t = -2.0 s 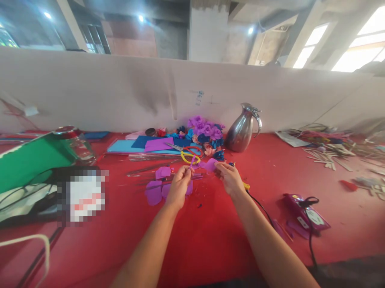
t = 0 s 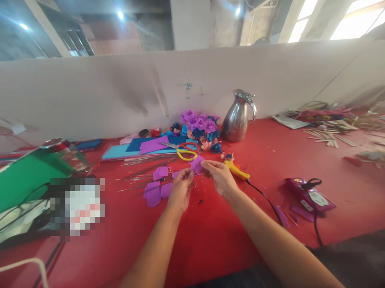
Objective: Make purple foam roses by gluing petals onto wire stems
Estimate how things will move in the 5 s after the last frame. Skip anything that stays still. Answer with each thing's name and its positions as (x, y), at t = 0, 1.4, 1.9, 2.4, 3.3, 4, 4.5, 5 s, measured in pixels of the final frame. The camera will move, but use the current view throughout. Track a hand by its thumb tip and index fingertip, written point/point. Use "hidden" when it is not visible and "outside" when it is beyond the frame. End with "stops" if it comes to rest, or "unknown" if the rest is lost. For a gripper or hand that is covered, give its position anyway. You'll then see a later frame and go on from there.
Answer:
right hand: (201, 162)/(200, 165) (197, 170)/(197, 172) (198, 168)/(200, 174) (199, 171)/(199, 174) (200, 169)/(199, 176) (200, 168)/(198, 175) (196, 171)/(193, 171) (195, 173)/(194, 172)

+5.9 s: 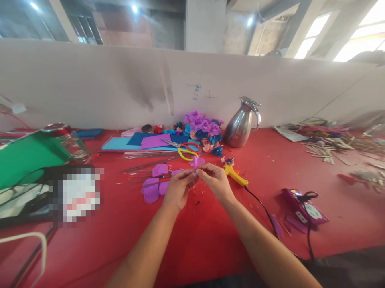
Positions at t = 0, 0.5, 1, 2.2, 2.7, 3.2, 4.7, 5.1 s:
purple foam rose bud on wire stem: (195, 163) (197, 166) (195, 167) (196, 169) (195, 168) (198, 168) (145, 151) (155, 163)
left hand: (199, 174)/(197, 171) (201, 176)/(199, 174) (197, 174)/(197, 171) (198, 173)/(196, 173) (198, 173)/(199, 171) (200, 174)/(201, 171) (152, 161)/(151, 162) (166, 167)/(165, 167)
right hand: (197, 171)/(195, 171) (196, 174)/(197, 175) (196, 174)/(195, 168) (203, 172)/(200, 169) (197, 173)/(195, 172) (195, 172)/(195, 174) (204, 178)/(199, 181) (183, 188)/(181, 185)

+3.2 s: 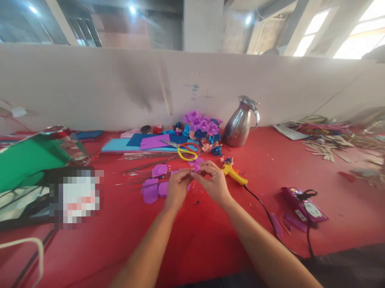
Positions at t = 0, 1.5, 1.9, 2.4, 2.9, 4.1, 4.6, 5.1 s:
purple foam rose bud on wire stem: (196, 168) (143, 152) (154, 164) (166, 167) (170, 172) (169, 171) stops
left hand: (198, 174)/(199, 171) (150, 162)/(149, 163) (164, 168)/(163, 168) (170, 170)/(172, 175) (186, 176)/(184, 177) (170, 180)/(172, 182) stops
right hand: (193, 173)/(193, 175) (202, 178)/(198, 181) (182, 189)/(179, 185) (184, 183)/(180, 185) (188, 174)/(185, 178) (193, 186)/(184, 188) stops

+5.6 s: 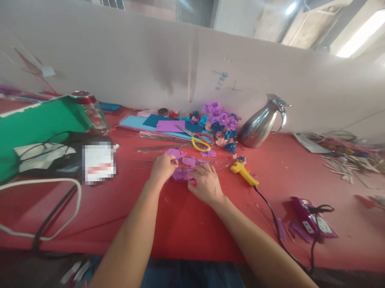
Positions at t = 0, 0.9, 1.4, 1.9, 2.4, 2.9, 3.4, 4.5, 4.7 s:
purple foam rose bud on wire stem: (175, 162) (186, 155) (188, 156) (183, 153) (202, 166) (203, 170) stops
purple foam petal: hidden (198, 169) (199, 170) (197, 168) (205, 180) stops
yellow hot glue gun: (244, 174) (244, 174) (239, 169) (237, 176) (234, 189) (229, 189) (234, 188) (234, 188) (238, 186)
left hand: (175, 167)/(177, 166) (201, 163)/(198, 163) (203, 168)/(201, 167) (198, 164)/(194, 164) (205, 177)/(203, 177) (205, 180)/(202, 180) stops
right hand: (192, 179)/(189, 175) (198, 168)/(200, 163) (243, 175)/(245, 169) unknown

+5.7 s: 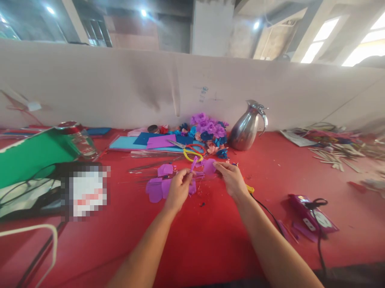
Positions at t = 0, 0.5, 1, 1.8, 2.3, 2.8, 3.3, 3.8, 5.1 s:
purple foam rose bud on wire stem: (194, 164) (198, 167) (200, 170) (200, 172) (201, 171) (201, 171) (203, 172) (202, 174) (190, 164)
purple foam petal: (209, 166) (205, 167) (206, 169) (206, 170) (206, 170) (206, 169) (207, 168) (206, 169) (193, 163)
left hand: (193, 174)/(196, 175) (201, 177)/(199, 176) (204, 179)/(202, 181) (205, 181)/(202, 182) (204, 181)/(201, 178) (203, 180)/(200, 178) (206, 181)/(202, 178) (202, 180)/(200, 181) (192, 170)/(190, 170)
right hand: (213, 163)/(210, 166) (210, 164)/(206, 167) (210, 165)/(206, 168) (209, 165)/(209, 170) (210, 165)/(209, 169) (209, 166)/(208, 170) (205, 171)/(206, 174) (203, 175)/(201, 176) (195, 183)/(192, 183)

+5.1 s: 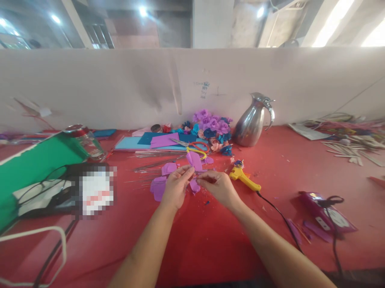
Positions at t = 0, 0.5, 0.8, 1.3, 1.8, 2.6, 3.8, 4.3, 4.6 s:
purple foam rose bud on wire stem: (192, 162) (193, 163) (193, 165) (193, 167) (191, 167) (193, 171) (198, 171) stops
left hand: (195, 169)/(193, 169) (195, 171)/(195, 170) (196, 172)/(196, 172) (197, 175)/(195, 175) (198, 177)/(195, 175) (201, 178)/(194, 179) (202, 178)/(202, 177) stops
right hand: (198, 181)/(195, 182) (201, 183)/(193, 184) (200, 183)/(192, 184) (197, 185)/(191, 189) (196, 186)/(189, 189) (197, 186)/(194, 189) stops

